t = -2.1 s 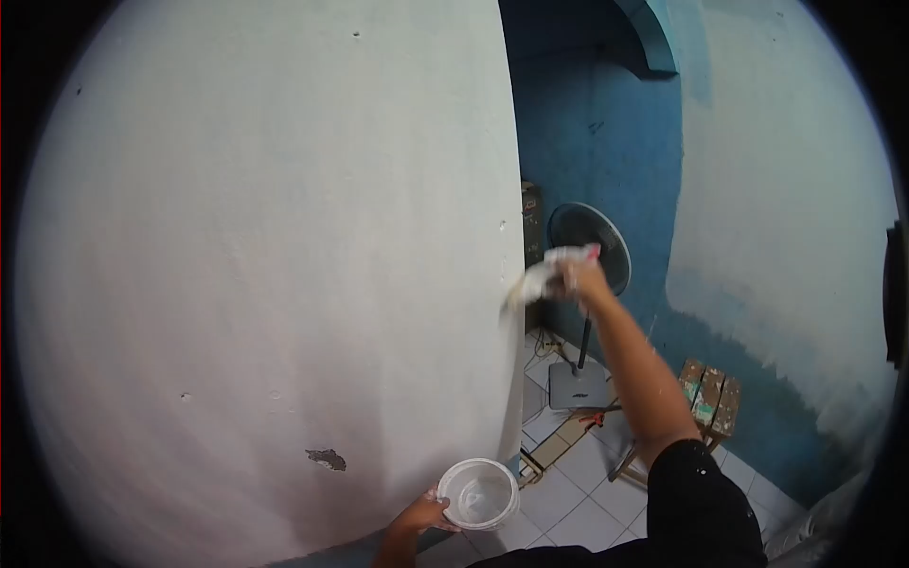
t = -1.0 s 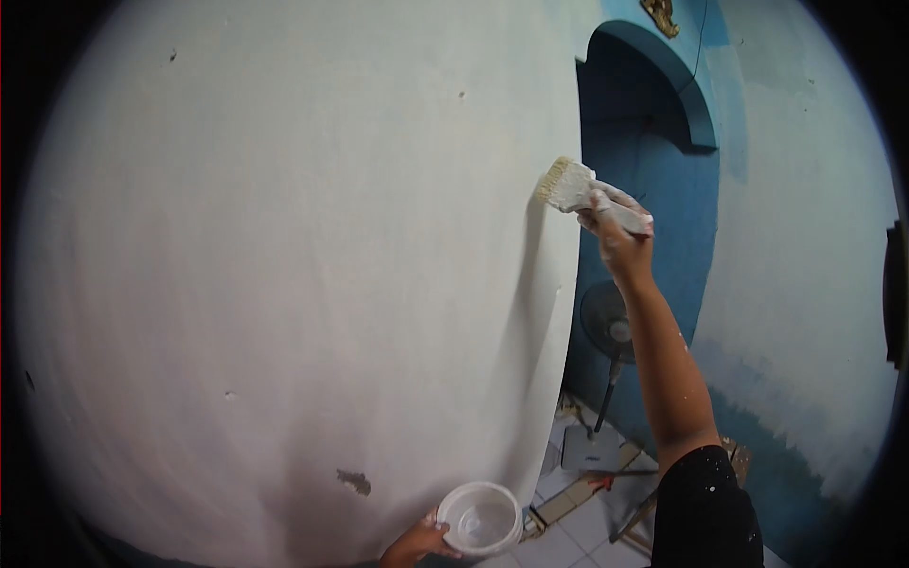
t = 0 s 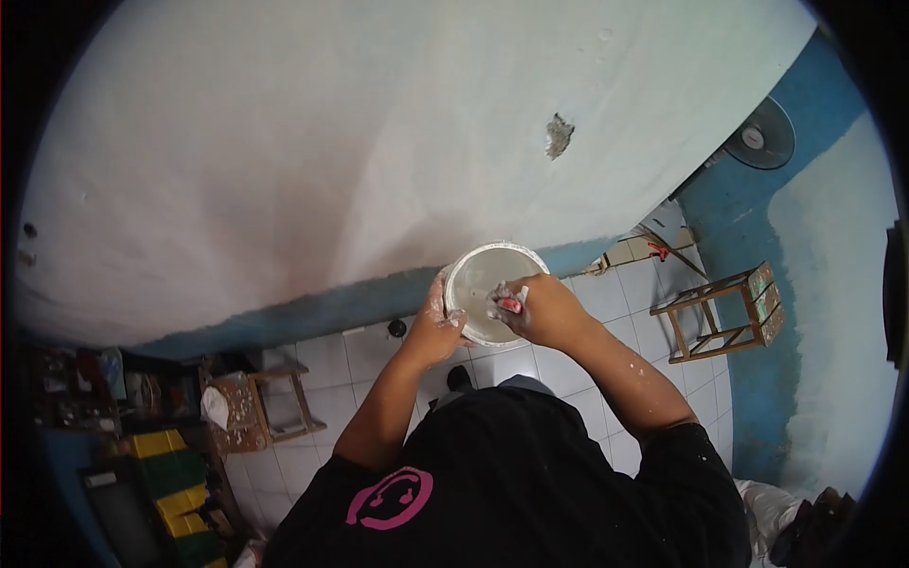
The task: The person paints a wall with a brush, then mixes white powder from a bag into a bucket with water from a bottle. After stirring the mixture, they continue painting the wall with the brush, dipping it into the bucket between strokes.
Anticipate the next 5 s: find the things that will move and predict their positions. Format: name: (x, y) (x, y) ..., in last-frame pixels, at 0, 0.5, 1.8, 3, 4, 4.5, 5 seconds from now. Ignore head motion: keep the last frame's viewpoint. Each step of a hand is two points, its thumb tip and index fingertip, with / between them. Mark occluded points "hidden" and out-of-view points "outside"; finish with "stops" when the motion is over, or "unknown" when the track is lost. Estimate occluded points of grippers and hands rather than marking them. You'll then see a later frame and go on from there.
paintbrush with red-tipped handle: (501, 301) (447, 376) (217, 435) (210, 411) (198, 407) (212, 403) (211, 404)
small white plastic bucket: (494, 294) (442, 380) (221, 435) (216, 413) (205, 410) (220, 410) (219, 409)
white plastic bag of paint mix: (214, 406) (214, 406) (214, 406) (208, 400) (204, 404) (205, 404) (187, 413)
left hand: (464, 314)/(450, 268) (421, 401)/(403, 364) (214, 449)/(210, 430) (213, 401)/(213, 398) (201, 407)/(205, 405) (201, 406)/(206, 403) (183, 412)/(187, 409)
right hand: (501, 312)/(501, 297) (455, 379)/(455, 364) (225, 425)/(227, 413) (218, 406)/(219, 396) (203, 401)/(206, 392) (209, 409)/(220, 405) (211, 415)/(216, 406)

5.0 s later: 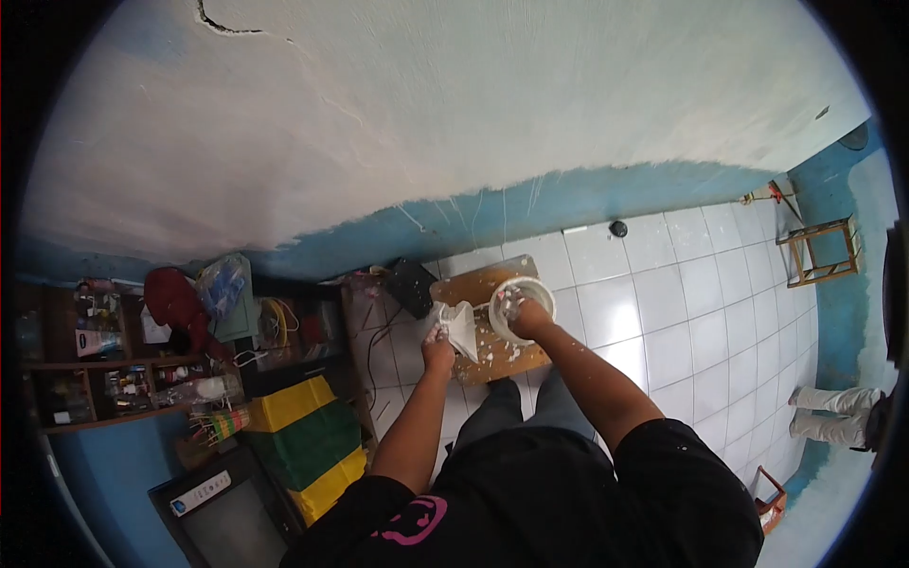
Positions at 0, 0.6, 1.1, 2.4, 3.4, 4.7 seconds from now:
white plastic bag of paint mix: (453, 328) (470, 367) (504, 378) (507, 366) (504, 373) (506, 374)
left hand: (445, 328)/(441, 324) (463, 338)/(464, 335) (519, 333)/(512, 331) (527, 329)/(513, 325) (521, 334)/(509, 333) (528, 322)/(522, 323)
right hand: (512, 320)/(514, 306) (461, 381)/(453, 350) (501, 355)/(487, 351) (500, 340)/(492, 341) (497, 347)/(485, 346) (495, 350)/(486, 349)

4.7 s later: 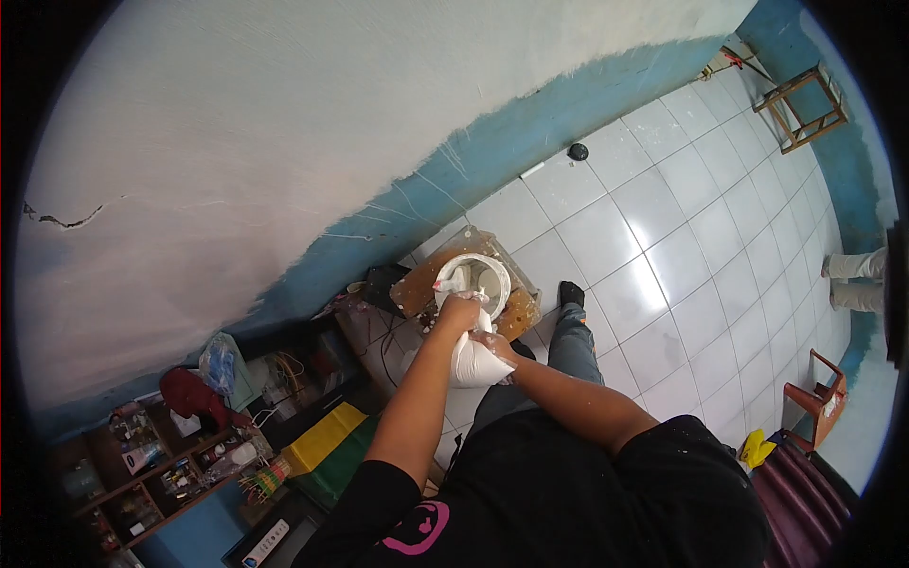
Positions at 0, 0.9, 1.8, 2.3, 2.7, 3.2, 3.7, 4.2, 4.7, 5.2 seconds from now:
right hand: (466, 335)/(459, 336) (472, 333)/(466, 335) (469, 334)/(461, 339) (474, 333)/(467, 341) (476, 341)/(472, 341) (478, 335)/(471, 342) (482, 344)/(476, 341) (477, 340)/(470, 346) (484, 346)/(475, 342) (474, 348)/(471, 346)

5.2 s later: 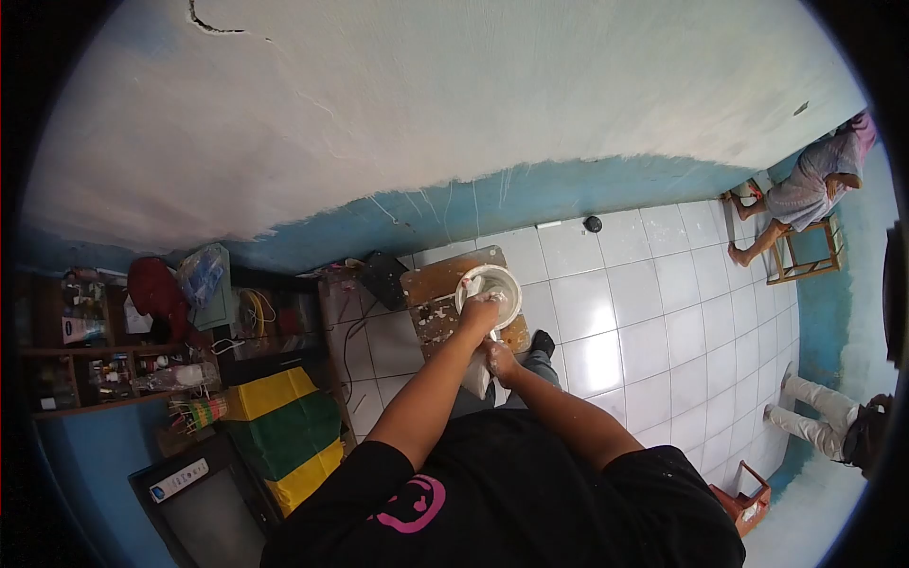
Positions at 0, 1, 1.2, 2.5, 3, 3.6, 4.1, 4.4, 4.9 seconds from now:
white plastic bag of paint mix: (479, 371) (480, 363) (480, 360) (485, 373) (474, 354) (450, 315) (443, 313) hidden hidden
left hand: (498, 297)/(497, 296) (500, 305)/(499, 307) (499, 306)/(496, 307) (499, 295)/(499, 301) (463, 315)/(469, 316) (430, 322)/(432, 319) (431, 338)/(433, 333) (374, 317)/(383, 313) (219, 394)/(211, 396)
right hand: (477, 347)/(471, 346) (484, 328)/(471, 334) (487, 325)/(476, 329) (482, 350)/(477, 347) (477, 365)/(466, 362) (435, 324)/(439, 316) (429, 335)/(431, 320) (363, 322)/(359, 303) (204, 379)/(191, 365)

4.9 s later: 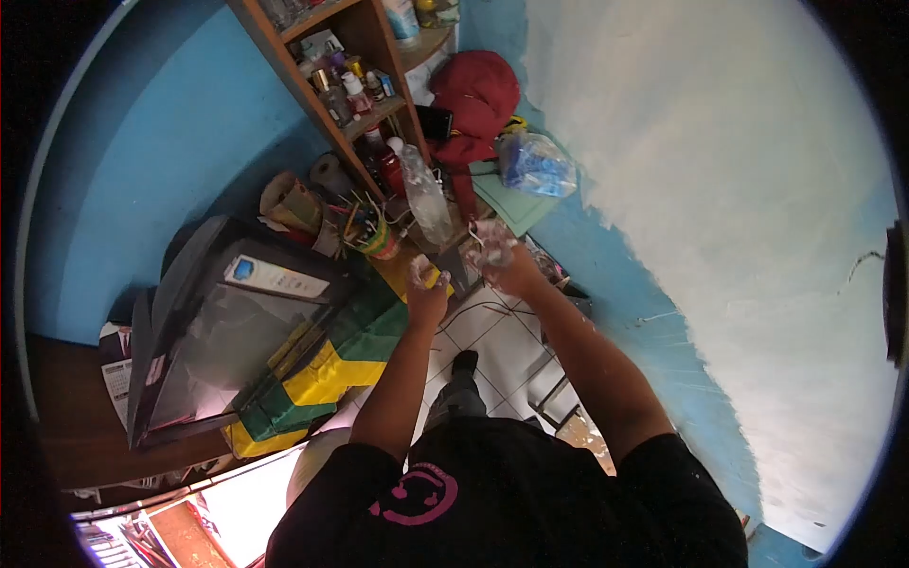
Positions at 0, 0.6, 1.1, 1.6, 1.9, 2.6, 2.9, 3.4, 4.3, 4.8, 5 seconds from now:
clear water bottle: (425, 199) (462, 181) (630, 334) (634, 448) (629, 461) (615, 463) (618, 464) (623, 463) (619, 429) (513, 278) (466, 215)
left hand: (446, 275)/(426, 258) (463, 237)/(457, 214) (602, 381)/(614, 352) (592, 473)/(604, 445) (587, 484)/(598, 452) (595, 486)/(604, 459) (601, 486)/(609, 462) (599, 483)/(612, 458) (592, 457)/(603, 426) (505, 323)/(505, 286) (463, 261)/(459, 223)
right hand: (475, 262)/(480, 232) (456, 217)/(459, 188) (630, 364)/(630, 333) (640, 453)/(639, 446) (634, 461)/(629, 454) (622, 455)/(612, 447) (629, 456)/(620, 448) (632, 459)/(622, 451) (624, 435)/(627, 423) (514, 291)/(522, 264) (465, 224)/(477, 189)

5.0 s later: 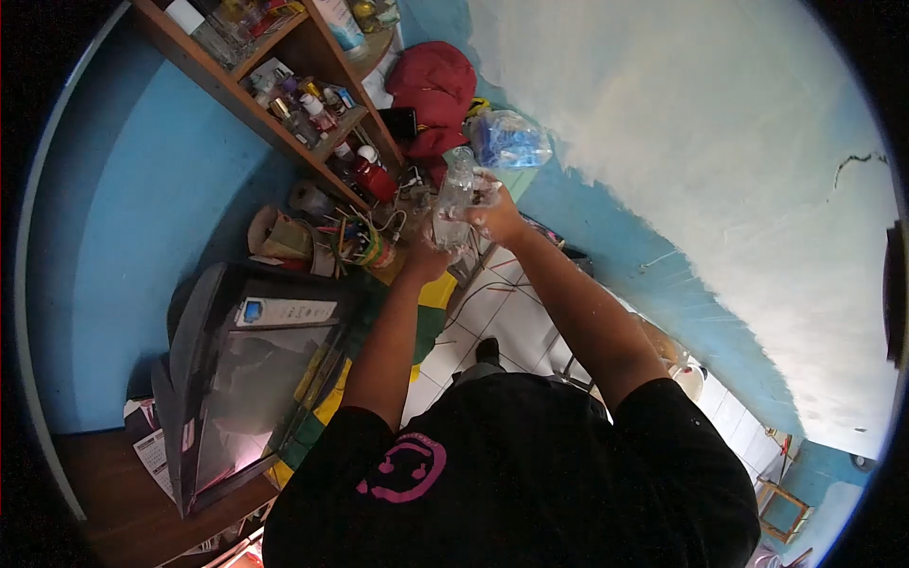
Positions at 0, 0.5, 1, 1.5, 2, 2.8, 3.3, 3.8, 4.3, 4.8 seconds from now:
paintbrush with red-tipped handle: (676, 372) (676, 372) (676, 372) (676, 372) (676, 372) (676, 372) (679, 372) (664, 370) (707, 381) (695, 393)
small white plastic bucket: (689, 382) (689, 382) (689, 382) (689, 382) (689, 382) (689, 382) (689, 382) (679, 387) (698, 390) (696, 408)
clear water bottle: (453, 204) (405, 182) (404, 184) (397, 187) stops
left hand: (460, 250)/(448, 214) (427, 215)/(414, 191) (428, 220)/(411, 202) (487, 271)/(477, 256) (635, 353)/(635, 348) (670, 390)/(668, 392) (676, 386)/(674, 395) (671, 397)/(661, 395) (681, 406)/(678, 392) (682, 417)/(676, 401)
right hand: (455, 213)/(458, 177) (401, 194)/(409, 154) (411, 205)/(416, 159) (509, 273)/(522, 233) (637, 382)/(640, 361) (674, 409)/(681, 392) (705, 392)/(710, 372) (691, 381)/(689, 374) (735, 399)/(737, 391) (719, 410)/(719, 402)

